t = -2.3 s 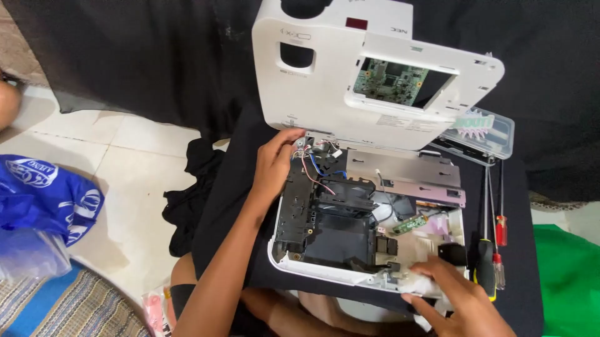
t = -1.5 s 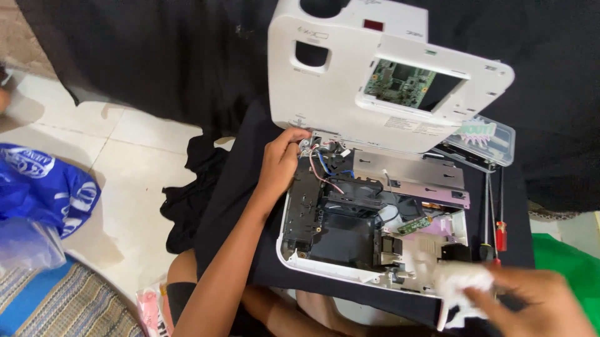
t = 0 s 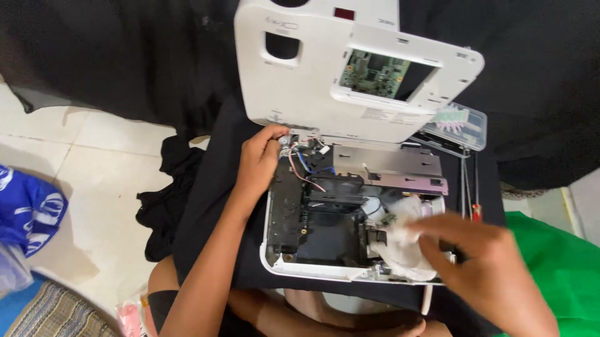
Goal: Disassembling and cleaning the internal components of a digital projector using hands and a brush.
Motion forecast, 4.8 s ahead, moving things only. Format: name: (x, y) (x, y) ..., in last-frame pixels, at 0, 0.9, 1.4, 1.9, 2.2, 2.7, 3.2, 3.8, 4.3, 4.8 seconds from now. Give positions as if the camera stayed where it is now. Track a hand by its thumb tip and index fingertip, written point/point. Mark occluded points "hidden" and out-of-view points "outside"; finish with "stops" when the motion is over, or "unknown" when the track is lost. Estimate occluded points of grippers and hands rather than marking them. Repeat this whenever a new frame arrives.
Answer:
white tissue: (405, 242) (508, 253) (468, 222) (458, 213) stops
black power supply module with circuit board: (285, 208) (285, 208) (285, 208) (287, 198) (287, 200) (281, 196) (279, 196) (280, 194) stops
left hand: (274, 142)/(289, 133) (276, 141)/(288, 130) (279, 139)/(290, 130) (308, 207)/(272, 207) (302, 203)/(273, 212) (291, 196)/(281, 202) (292, 195)/(282, 200) (292, 194)/(282, 199) (307, 203)/(282, 206) (301, 189)/(289, 192)
right hand: (424, 241)/(406, 229) (520, 266)/(534, 255) (481, 230)/(458, 229) (404, 242)/(398, 229) (398, 238)/(396, 230) (397, 236)/(394, 228) (397, 238)/(395, 231) (394, 240)/(394, 232) (411, 225)/(412, 217) (346, 194)/(348, 155)

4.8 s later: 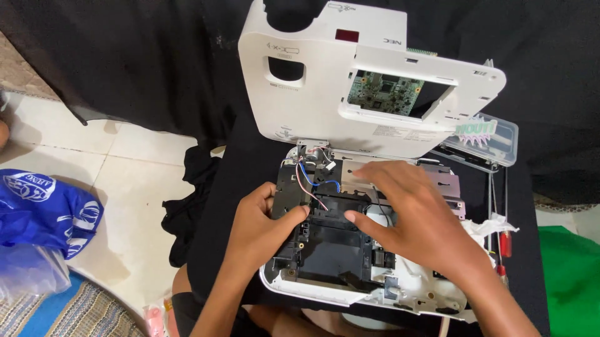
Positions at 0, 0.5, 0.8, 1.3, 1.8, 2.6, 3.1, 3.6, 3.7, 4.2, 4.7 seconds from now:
open projector chassis: (366, 232) (364, 235) (365, 236) (364, 236) (363, 236) (361, 237) (361, 236) (364, 236) (365, 237) (376, 223) (384, 230)
black power supply module with circuit board: (291, 213) (288, 214) (292, 206) (272, 196) (268, 197) (260, 204) (263, 217) (269, 225) (268, 226) (273, 243) (287, 271)
left hand: (306, 209)/(293, 212) (307, 200)/(270, 204) (315, 190)/(291, 200) (286, 168)/(278, 183) (280, 164)/(283, 172) (263, 171)/(264, 179) (274, 193)/(265, 196) (270, 202)/(266, 208) (272, 203)/(269, 207) (269, 232)/(259, 239) (245, 280)/(247, 299)
right hand: (350, 217)/(353, 176) (318, 227)/(320, 180) (314, 224)/(317, 178) (322, 226)/(321, 175) (321, 226)/(322, 174) (318, 227)/(319, 192) (322, 226)/(324, 186) (342, 241)/(332, 164) (343, 242)/(335, 169) (325, 258)/(343, 187) (351, 233)/(353, 226)

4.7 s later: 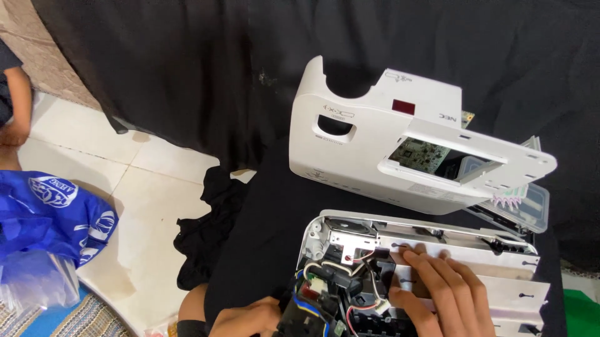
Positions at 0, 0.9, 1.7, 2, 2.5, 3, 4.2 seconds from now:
open projector chassis: (417, 290) (413, 287) (411, 288) (409, 287) (404, 287) (395, 288) (402, 322)
black power supply module with circuit board: (305, 314) (304, 313) (294, 300) (291, 303) (298, 306) (296, 301) (290, 289)
left hand: (268, 325)/outside (293, 319)/(282, 257) (297, 330)/(288, 325) (291, 319)/(281, 333) outside/(302, 331) (309, 313)/(289, 280) (295, 255)/(300, 242)
right hand: (389, 294)/(391, 288) (385, 288)/(388, 287) (371, 301)/(380, 286) (370, 303)/(378, 285) (370, 307)/(377, 277) (378, 322)/(375, 262) outside/(343, 305)

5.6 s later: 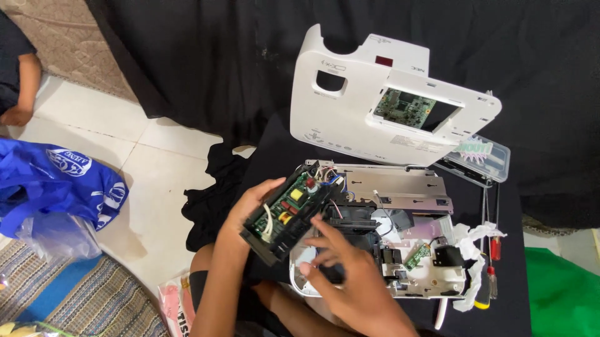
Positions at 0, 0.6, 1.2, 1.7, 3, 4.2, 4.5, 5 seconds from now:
open projector chassis: (377, 232) (377, 234) (390, 240) (386, 240) (394, 238) (420, 244) stops
white projector top cover: (384, 103) (384, 103) (384, 103) (373, 99) (378, 86) stops
black power supply module with circuit board: (289, 212) (285, 214) (294, 228) (295, 231) (297, 232) (316, 251) stops
pink and white toothbrush: (442, 309) (442, 309) (442, 309) (442, 309) (442, 309) (442, 309) (442, 309) (468, 333)
left hand: (282, 180)/(285, 185) (287, 177)/(317, 198) (291, 194)/(315, 203) (294, 197)/(316, 210) (297, 198)/(320, 206) (321, 217)/(333, 210) (318, 220)/(331, 212) (316, 219)/(330, 211)
right hand: (304, 267)/(313, 215) (387, 300)/(395, 286) (419, 313)/(418, 303) (432, 101)/(438, 78) (435, 199)/(446, 189) (477, 188)/(490, 171) (453, 315)/(461, 307) outside

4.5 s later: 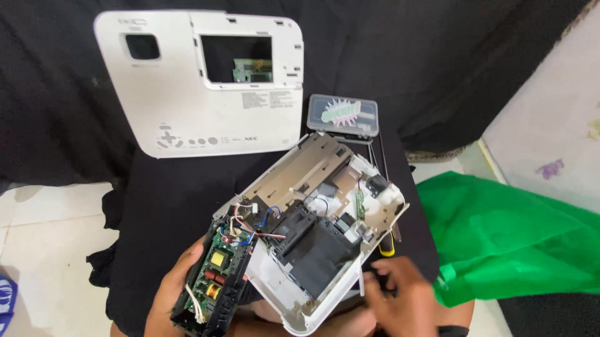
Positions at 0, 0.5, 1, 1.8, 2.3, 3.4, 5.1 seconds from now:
black power supply module with circuit board: (215, 276) (214, 277) (216, 277) (215, 279) (222, 280) (241, 268) (235, 270)
pink and white toothbrush: (361, 279) (394, 283) (389, 248) (397, 234) (431, 247) hidden (245, 314)
left hand: (202, 246)/(224, 228) (202, 246)/(225, 228) (203, 249)/(224, 229) (204, 248)/(225, 228) (208, 244)/(230, 230) (225, 243)/(239, 222) (220, 238)/(239, 221)
right hand: (369, 277)/(374, 266) (425, 308)/(415, 293) (379, 248)/(397, 250) (396, 236)/(416, 224) (413, 254)/(423, 251) unknown

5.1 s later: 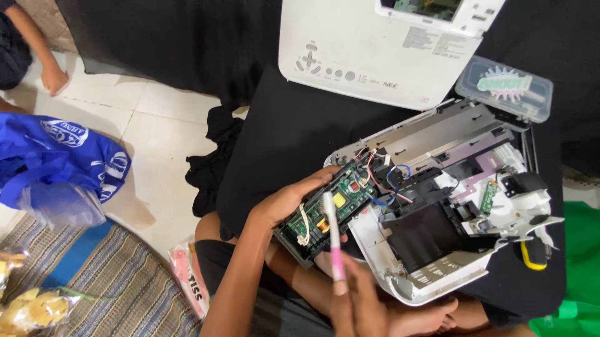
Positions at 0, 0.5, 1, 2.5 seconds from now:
pink and white toothbrush: (337, 257) (274, 267) (281, 222) (293, 224)
right hand: (340, 283)/(334, 254) (267, 282)/(248, 294) (264, 246)/(236, 263) (289, 232)/(261, 262)

